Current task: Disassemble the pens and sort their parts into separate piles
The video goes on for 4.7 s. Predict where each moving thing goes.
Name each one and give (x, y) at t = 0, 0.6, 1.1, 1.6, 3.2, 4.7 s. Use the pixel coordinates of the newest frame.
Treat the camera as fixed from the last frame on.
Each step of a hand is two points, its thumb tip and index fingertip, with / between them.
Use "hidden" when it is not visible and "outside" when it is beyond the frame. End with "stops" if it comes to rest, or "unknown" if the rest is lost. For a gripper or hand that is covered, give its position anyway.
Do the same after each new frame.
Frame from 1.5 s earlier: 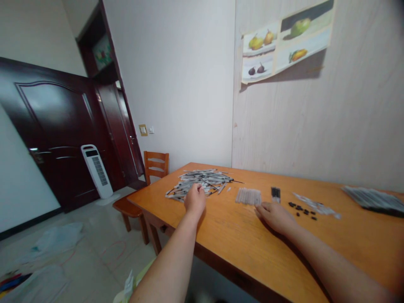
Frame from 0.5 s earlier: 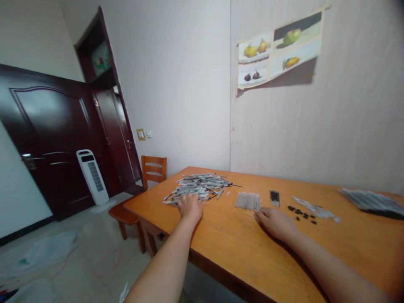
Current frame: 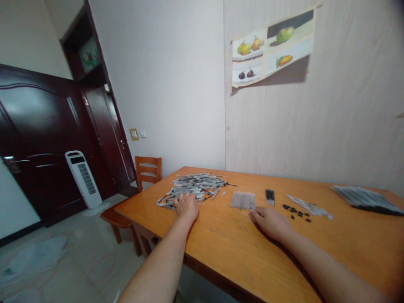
translucent pen barrel: hidden hidden hidden hidden (239, 180) (231, 191)
left hand: (194, 201)/(196, 201) (170, 204)/(174, 198) (167, 205)/(172, 202) (167, 206)/(171, 203) (248, 191)/(246, 191) (227, 184)/(229, 184)
right hand: (251, 211)/(257, 222) (251, 211)/(257, 222) (252, 211)/(256, 221) (251, 211)/(256, 221) (255, 197)/(252, 206) (248, 201)/(250, 210)

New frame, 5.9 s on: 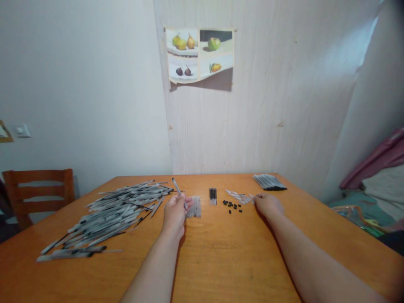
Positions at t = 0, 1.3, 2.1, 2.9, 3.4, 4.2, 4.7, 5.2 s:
translucent pen barrel: (177, 189) hidden (204, 195) (196, 198) (195, 198) (195, 199) (195, 202) (190, 201)
black pen tip: hidden hidden (218, 197) (210, 206) (210, 206) (210, 208) (212, 208) (239, 196)

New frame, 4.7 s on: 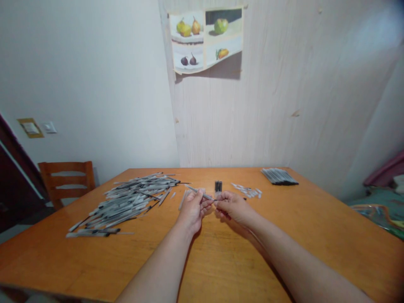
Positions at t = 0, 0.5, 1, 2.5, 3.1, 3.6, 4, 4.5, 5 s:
translucent pen barrel: (199, 194) (195, 192) (195, 193) (199, 193) (180, 189) (175, 191) (176, 189) stops
black pen tip: (215, 200) (244, 190) (240, 201) hidden hidden hidden hidden hidden hidden
black ink refill: hidden hidden hidden (212, 201) (204, 195) (226, 190) (226, 188) (223, 188) (222, 188)
left hand: (202, 190)/(203, 194) (196, 189)/(199, 192) (197, 189)/(199, 193) (204, 190)/(203, 196) (186, 184)/(186, 190) (178, 182)/(181, 189) stops
right hand: (215, 205)/(218, 204) (245, 194)/(245, 195) (244, 206)/(243, 206) (218, 204)/(219, 208) (224, 205)/(226, 209) (234, 198)/(236, 203) (231, 194)/(234, 198) (224, 192)/(228, 196) (223, 194)/(226, 196)

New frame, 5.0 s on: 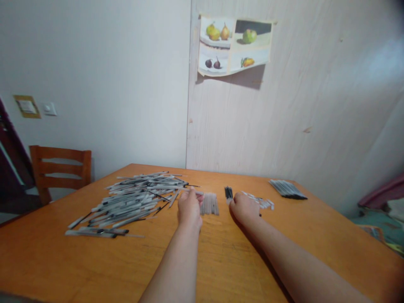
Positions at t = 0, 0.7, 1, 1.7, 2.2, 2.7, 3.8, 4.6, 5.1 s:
translucent pen barrel: (190, 190) (190, 187) (193, 190) (200, 195) (198, 199) (198, 201) hidden hidden hidden
thin pen with black ink: hidden hidden hidden hidden hidden hidden hidden (175, 201) (164, 199)
right hand: (235, 201)/(237, 204) (233, 201)/(236, 207) (239, 208)/(241, 215) (244, 205)/(245, 213) (243, 204)/(245, 212) (243, 204)/(245, 213) (243, 206)/(244, 213) (221, 225)/(226, 232) (220, 227)/(226, 234)

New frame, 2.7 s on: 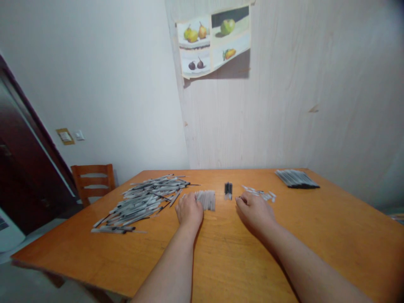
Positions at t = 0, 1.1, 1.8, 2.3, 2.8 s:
thin pen with black ink: hidden hidden (175, 201) (164, 199) (162, 199)
left hand: (196, 203)/(196, 200) (195, 202)/(196, 201) (189, 199)/(190, 196) (185, 199)/(186, 196) (158, 204)/(161, 201)
right hand: (239, 199)/(242, 208) (238, 200)/(241, 208) (215, 220)/(222, 227) (215, 222)/(223, 228) (215, 223)/(224, 230)

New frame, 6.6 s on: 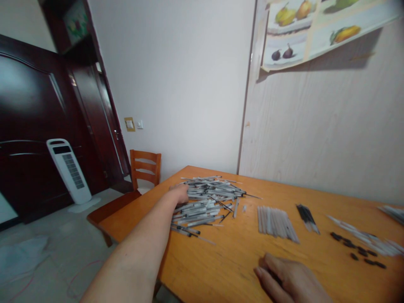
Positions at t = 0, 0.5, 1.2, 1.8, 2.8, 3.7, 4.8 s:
left hand: (186, 201)/(188, 195) (187, 201)/(188, 196) (188, 201)/(189, 197) (188, 199)/(189, 197) (192, 194)/(190, 189) (207, 194)/(205, 190) (225, 205)/(218, 194)
right hand: (259, 270)/(268, 285) (259, 270)/(267, 286) (259, 271)/(268, 286) (259, 270)/(268, 285) (259, 269)/(268, 283) (259, 268)/(265, 279) (259, 267)/(261, 271)

